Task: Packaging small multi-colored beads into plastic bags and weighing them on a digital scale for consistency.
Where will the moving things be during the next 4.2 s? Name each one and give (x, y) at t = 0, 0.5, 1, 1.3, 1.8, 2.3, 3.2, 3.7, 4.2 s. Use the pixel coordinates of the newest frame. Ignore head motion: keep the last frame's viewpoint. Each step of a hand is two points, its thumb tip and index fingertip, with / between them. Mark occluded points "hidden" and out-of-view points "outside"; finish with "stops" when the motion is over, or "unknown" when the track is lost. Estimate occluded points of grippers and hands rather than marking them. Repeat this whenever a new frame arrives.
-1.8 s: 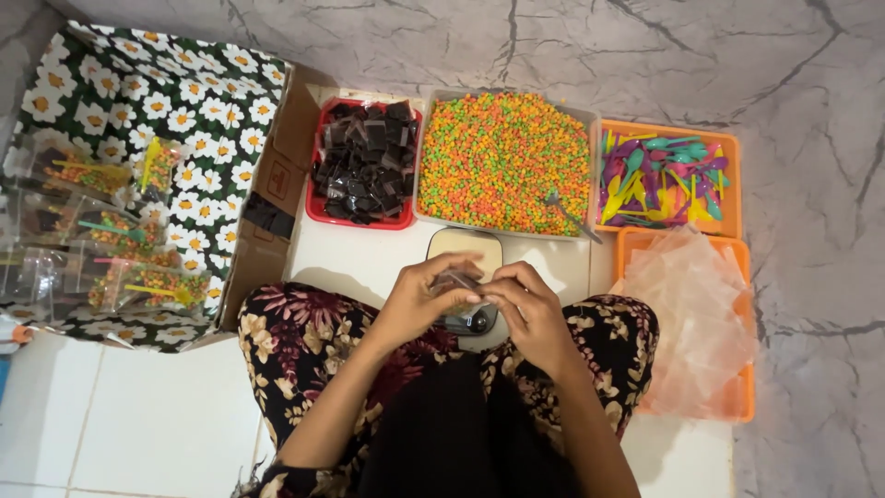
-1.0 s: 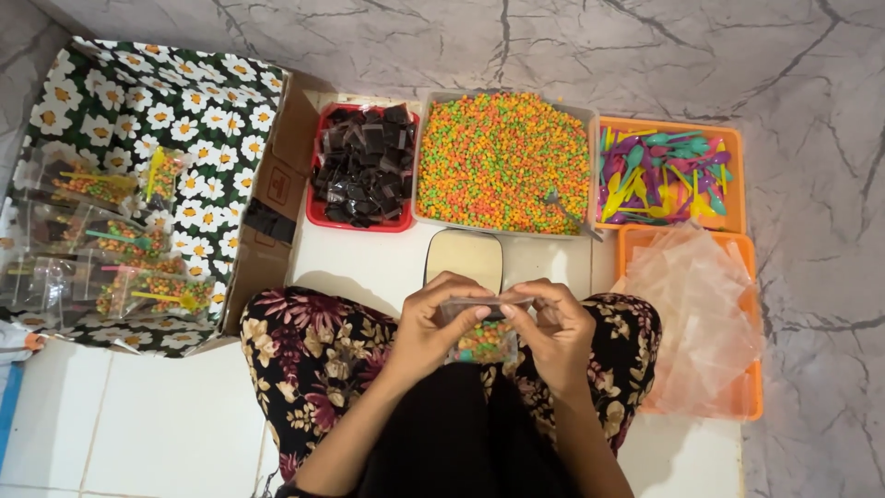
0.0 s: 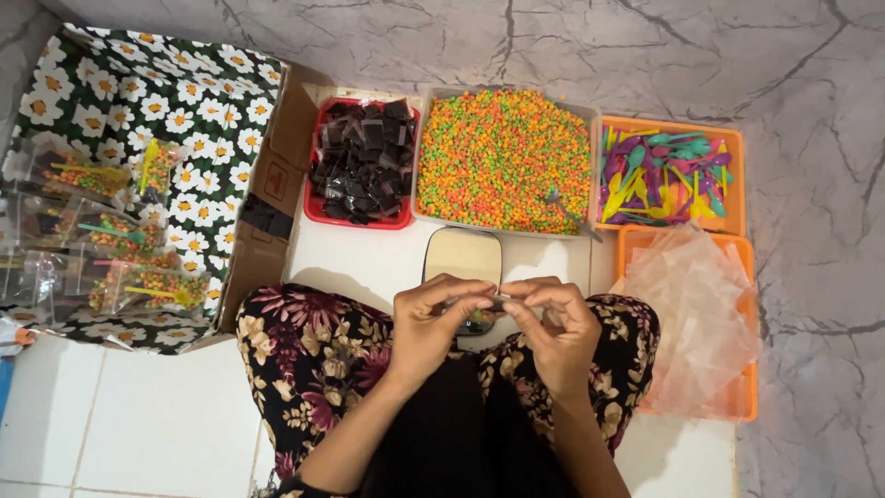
clear bead bag with teal spoon: (483, 311) (485, 321) (484, 316) (482, 310) (480, 328) (481, 317) (414, 295) (185, 279) (136, 295)
left hand: (491, 303)/(488, 289) (497, 313)/(495, 301) (492, 307)/(490, 291) (489, 300)/(487, 284) (492, 306)/(487, 296) (490, 304)/(486, 292) (388, 297)/(391, 285) (135, 300)/(132, 294) (100, 312)/(96, 303)
right hand: (506, 304)/(526, 308) (508, 309)/(538, 311) (506, 304)/(544, 304) (506, 300)/(542, 292) (505, 300)/(538, 294) (505, 301)/(541, 285) (493, 281)/(518, 244) (491, 283)/(494, 265) (486, 285)/(491, 274)

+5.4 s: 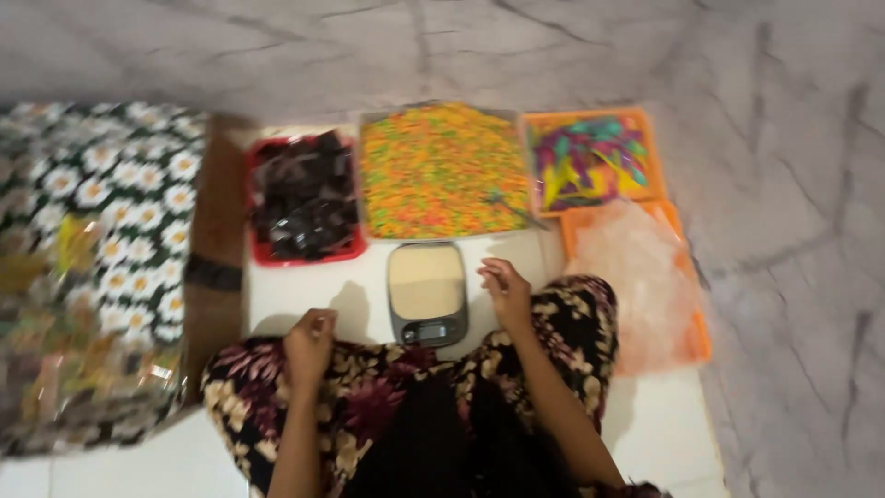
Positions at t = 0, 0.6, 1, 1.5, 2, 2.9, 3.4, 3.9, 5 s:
clear zip bag: hidden hidden hidden (665, 316) (576, 281) (528, 299) (509, 319) (507, 323) (489, 338)
left hand: (333, 318)/(333, 316) (339, 315)/(332, 321) (350, 324)/(345, 319) (399, 321)/(396, 307) (543, 316)/(528, 268) (498, 309)/(478, 273) (496, 321)/(484, 293) (496, 346)/(505, 294) (501, 369)/(506, 308)
right hand: (483, 274)/(484, 261) (679, 310)/(700, 301) (630, 320)/(679, 311) (698, 318)/(701, 305) (582, 324)/(580, 314) (564, 312)/(581, 283) (528, 305)/(539, 308) (523, 307)/(531, 316) (514, 342)/(528, 348)

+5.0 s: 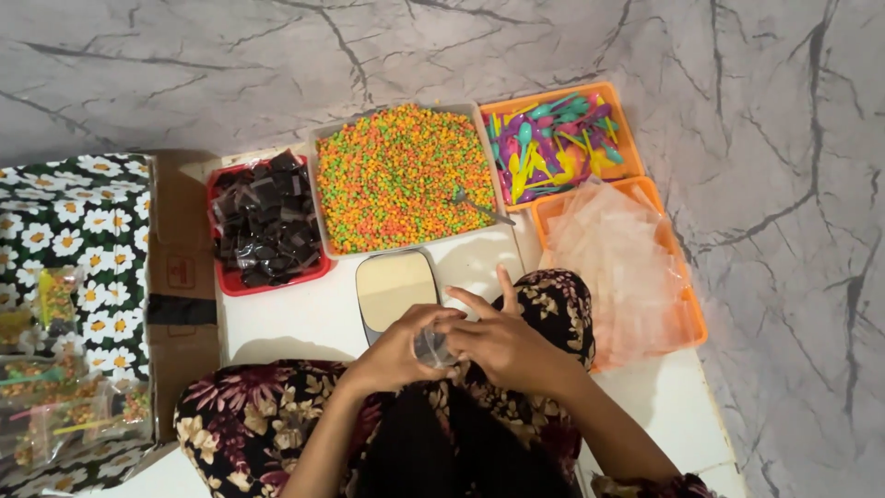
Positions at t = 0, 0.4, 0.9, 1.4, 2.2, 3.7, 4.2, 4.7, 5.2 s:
clear zip bag: (434, 347) (460, 294) (485, 232) (511, 207) (475, 240) (462, 253) (425, 300) (386, 300) (370, 303)
small yellow plastic spoon: hidden hidden hidden hidden hidden (506, 222) (419, 283) (381, 303) (366, 307)
left hand: (454, 377)/(456, 313) (471, 318)/(465, 268) (511, 250)/(494, 197) (530, 230)/(515, 181) (496, 261)/(478, 216) (475, 279)/(457, 234) (447, 302)/(415, 254) (411, 307)/(380, 271) (400, 309)/(365, 275)
right hand: (453, 350)/(469, 355) (489, 285)/(485, 286) (552, 185)/(551, 180) (557, 171)/(558, 170) (533, 198)/(535, 194) (537, 227)/(530, 216) (443, 281)/(423, 272) (401, 286)/(397, 286) (505, 223)/(522, 209)

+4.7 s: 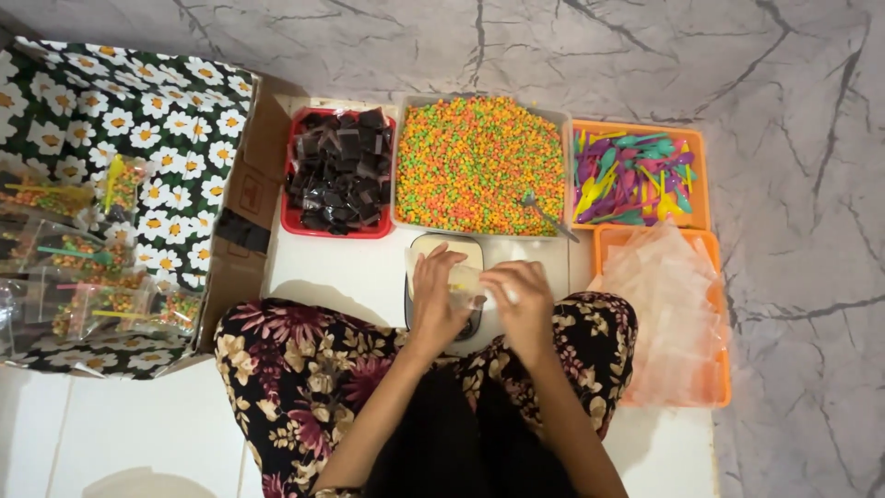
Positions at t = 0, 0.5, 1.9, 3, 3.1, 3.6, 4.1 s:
clear zip bag: (462, 286) (443, 285) (471, 197) (460, 205) (465, 200) (484, 183) (468, 196)
metal spoon: (548, 216) (554, 225) (545, 175) (527, 200) (531, 189) (527, 158) (538, 202)
left hand: (481, 299)/(466, 256) (470, 298)/(449, 256) (494, 216)/(469, 166) (480, 225)/(459, 175) (486, 218)/(464, 167) (509, 200)/(483, 148) (490, 214)/(469, 163)
right hand: (483, 277)/(481, 276) (571, 244)/(590, 236) (596, 168)/(594, 156) (563, 196)/(565, 190) (572, 187)/(571, 178) (560, 167)/(562, 141) (565, 197)/(565, 188)

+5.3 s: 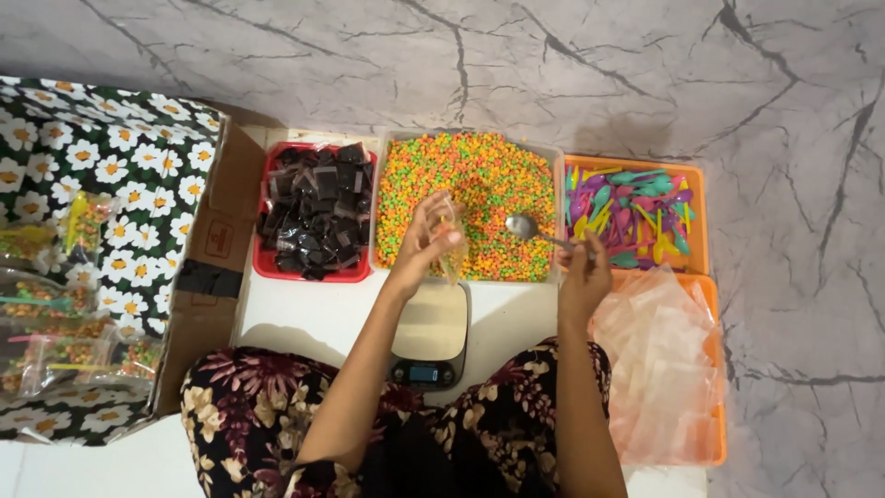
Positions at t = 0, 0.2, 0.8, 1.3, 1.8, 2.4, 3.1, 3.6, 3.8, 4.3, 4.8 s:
clear zip bag: (449, 243) (438, 264) (413, 344) (419, 329) (419, 329) (419, 329) (373, 336) (281, 341) (270, 325) (272, 307) (282, 305)
small yellow plastic spoon: hidden (433, 297) (392, 371) (378, 349) (378, 349) (378, 349) (339, 348) hidden hidden hidden hidden
metal spoon: (541, 235) (521, 252) stops
small dark brown sachet: hidden hidden hidden hidden hidden hidden hidden hidden hidden (324, 255) (271, 260)
left hand: (461, 233)/(445, 190) (431, 247)/(441, 217) (427, 329)/(420, 311) (320, 346)/(313, 331) (335, 346)/(334, 345) (332, 347)/(328, 364) (351, 370)/(330, 321) (328, 347)/(250, 308) (304, 337)/(245, 304) (295, 320)/(250, 291) (307, 322)/(257, 286)
right hand: (582, 247)/(589, 230) (554, 268)/(564, 253) (426, 353)/(427, 321) (463, 337)/(474, 324) (470, 328)/(480, 314) (465, 329)/(477, 319) (417, 341)/(420, 329) (309, 342)/(300, 329) (293, 331)/(287, 315) (317, 260)/(323, 252) (287, 260)/(284, 252)

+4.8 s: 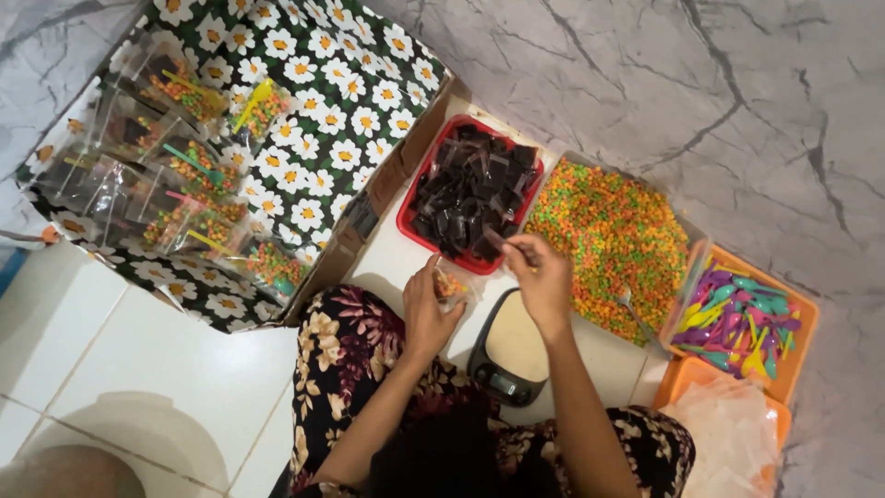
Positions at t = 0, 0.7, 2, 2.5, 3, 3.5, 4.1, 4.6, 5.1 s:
clear zip bag: (454, 282) (524, 362) (571, 460) (592, 481) outside outside (580, 439) (361, 317) (198, 267)
small dark brown sachet: (489, 245) (527, 360) (567, 437) (587, 458) (608, 480) (610, 491) (552, 419) (337, 324) (179, 273)
left hand: (465, 306)/(438, 255) (524, 370)/(516, 315) (564, 418)/(573, 413) (596, 452)/(594, 430) (628, 479)/(622, 457) (635, 489)/(628, 476) (571, 426)/(571, 419) (323, 323)/(310, 296) (163, 273)/(152, 247)
right hand: (505, 251)/(505, 243) (550, 361)/(549, 362) (594, 440)/(566, 430) (630, 455)/(621, 447) (636, 469)/(657, 468) (640, 483)/(696, 493) (638, 398)/(676, 382) (609, 376)/(618, 360) (597, 367)/(604, 360)

